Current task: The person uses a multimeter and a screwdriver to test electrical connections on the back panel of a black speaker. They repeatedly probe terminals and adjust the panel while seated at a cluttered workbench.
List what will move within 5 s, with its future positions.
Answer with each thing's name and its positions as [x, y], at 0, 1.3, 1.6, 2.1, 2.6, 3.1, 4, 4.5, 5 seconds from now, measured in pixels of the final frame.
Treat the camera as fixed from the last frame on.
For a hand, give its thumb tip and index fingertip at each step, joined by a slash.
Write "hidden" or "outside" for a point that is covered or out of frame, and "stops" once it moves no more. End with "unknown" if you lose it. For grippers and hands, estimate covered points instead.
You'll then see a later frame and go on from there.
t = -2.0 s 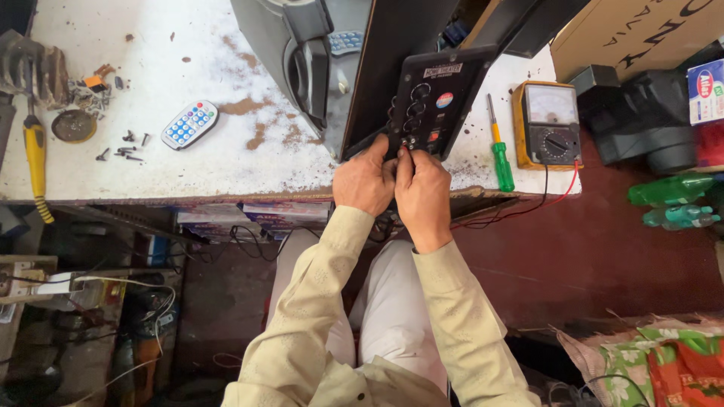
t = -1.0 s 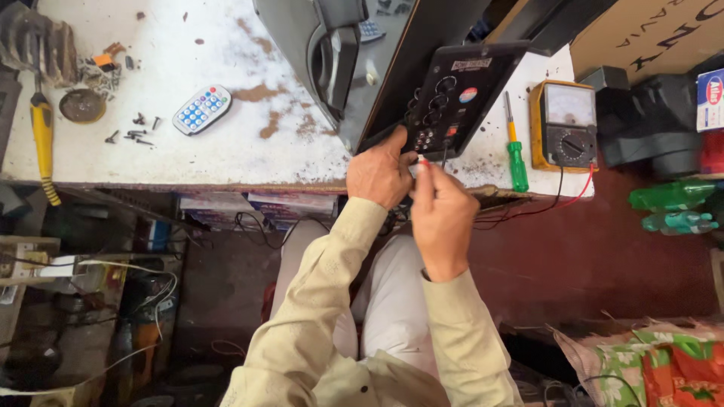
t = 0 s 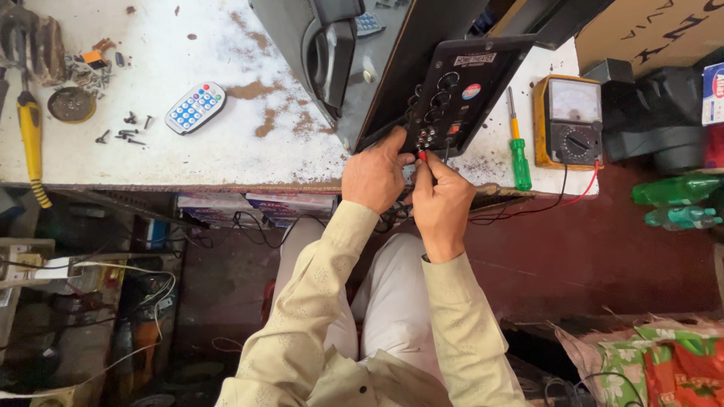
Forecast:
black speaker control panel with knobs: [460, 96] [458, 98] [459, 99] [456, 101] [455, 101] [456, 101] [454, 103] [454, 110] [515, 125]
black audio cable with red plug: [422, 156] [422, 156] [421, 156] [419, 154] [427, 160] [428, 158] [426, 154] [440, 160] [457, 168]
left hand: [409, 155]/[400, 143] [407, 157]/[402, 149] [408, 159]/[401, 151] [406, 159]/[402, 148] [405, 158]/[399, 148] [404, 158]/[401, 146] [403, 161]/[404, 146] [402, 165]/[400, 157] [433, 178]/[440, 168]
right hand: [421, 163]/[416, 151] [421, 165]/[431, 155] [419, 161]/[420, 160] [418, 155]/[412, 175] [427, 162]/[419, 179] [426, 164]/[426, 165] [424, 155]/[428, 166] [435, 156]/[530, 120] [473, 148]/[505, 111]

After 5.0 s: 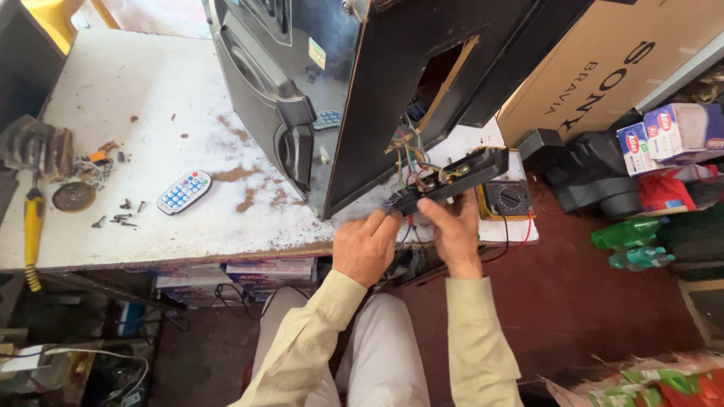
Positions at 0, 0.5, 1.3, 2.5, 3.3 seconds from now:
black speaker control panel with knobs: [450, 181] [458, 122] [455, 98] [432, 109] [435, 106]
left hand: [393, 229]/[397, 221] [350, 151]/[280, 100] [335, 167]/[299, 89] [311, 173]/[272, 80] [360, 151]/[298, 66]
right hand: [421, 201]/[442, 170] [422, 155]/[456, 108] [399, 133]/[486, 87] [375, 142]/[475, 102] [377, 142]/[476, 97]

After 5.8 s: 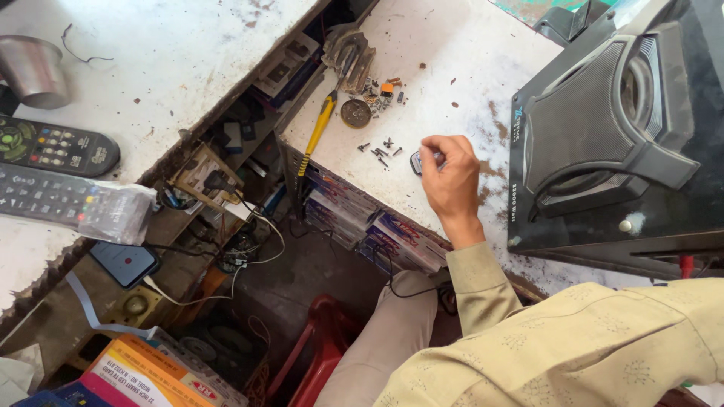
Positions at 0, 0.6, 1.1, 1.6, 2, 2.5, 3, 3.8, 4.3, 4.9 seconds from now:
small black screw: hidden [398, 137] [477, 191] [566, 251] [646, 306] [653, 277] outside outside hidden hidden
right hand: [424, 148]/[424, 143] [400, 138]/[403, 140] [464, 268]/[465, 259] [701, 330]/[703, 321] [659, 307]/[668, 299] [658, 282]/[663, 277] outside outside outside outside/[713, 277]

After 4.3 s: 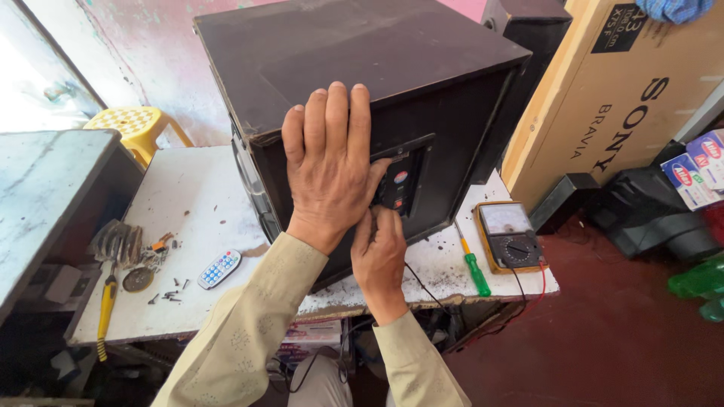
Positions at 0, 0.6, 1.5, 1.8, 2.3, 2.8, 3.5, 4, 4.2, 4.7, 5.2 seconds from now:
black speaker control panel with knobs: [399, 181] [392, 184] [397, 184] [400, 184] [400, 177] [397, 168] [392, 166] [394, 163] [393, 163] [394, 167] [399, 169]
left hand: [394, 158]/[358, 90] [377, 150]/[354, 94] [374, 185]/[353, 94] [381, 186]/[353, 97] [381, 186]/[354, 99] [373, 174]/[353, 100] [362, 160]/[345, 106] [344, 154]/[348, 106] [341, 153]/[344, 111] [326, 157]/[336, 113] [332, 158]/[341, 108]
right hand: [366, 212]/[368, 212] [366, 212]/[367, 222] [382, 208]/[382, 205] [383, 207]/[384, 203] [393, 196]/[395, 187] [380, 182]/[383, 171] [373, 179]/[376, 172] [364, 175]/[368, 179] stops

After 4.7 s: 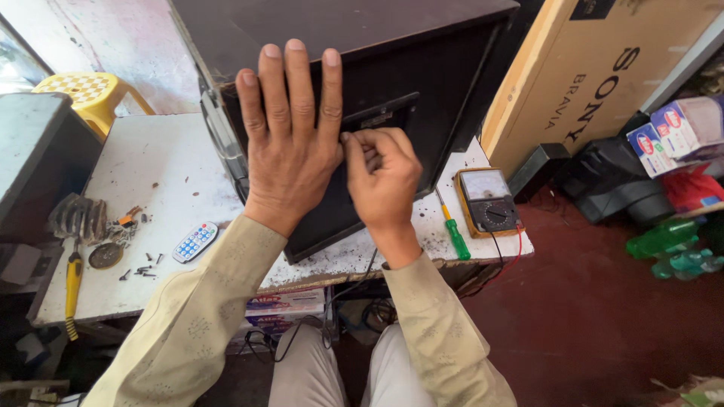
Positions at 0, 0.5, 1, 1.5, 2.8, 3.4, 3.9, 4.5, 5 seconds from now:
black speaker control panel with knobs: [381, 122] [385, 125] [383, 122] [377, 150] stops
left hand: [309, 113]/[320, 62] [316, 114]/[325, 56] [327, 127]/[326, 62] [355, 155]/[334, 69] stops
right hand: [347, 136]/[353, 134] [345, 135]/[354, 140] [352, 140]/[357, 135] [404, 234]/[404, 229] [357, 233]/[361, 221] [405, 195]/[405, 188] [401, 188]/[402, 181] [401, 179]/[401, 189] [401, 179]/[396, 190]

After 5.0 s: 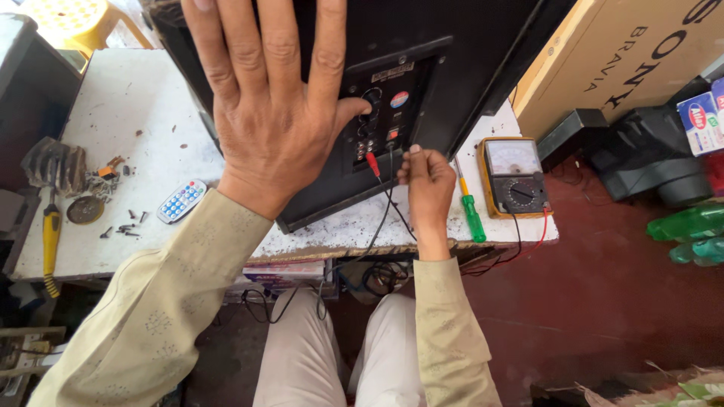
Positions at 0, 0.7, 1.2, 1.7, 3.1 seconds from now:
black speaker control panel with knobs: [388, 110] [385, 108] [372, 107] [368, 104] [378, 105]
left hand: [357, 114]/outside [352, 113]/outside [332, 73]/outside [321, 62]/outside [363, 90]/outside
right hand: [414, 147]/[406, 160] [381, 184]/[383, 171] [371, 172]/[376, 162] [354, 148]/[354, 138] [344, 141]/[349, 151]

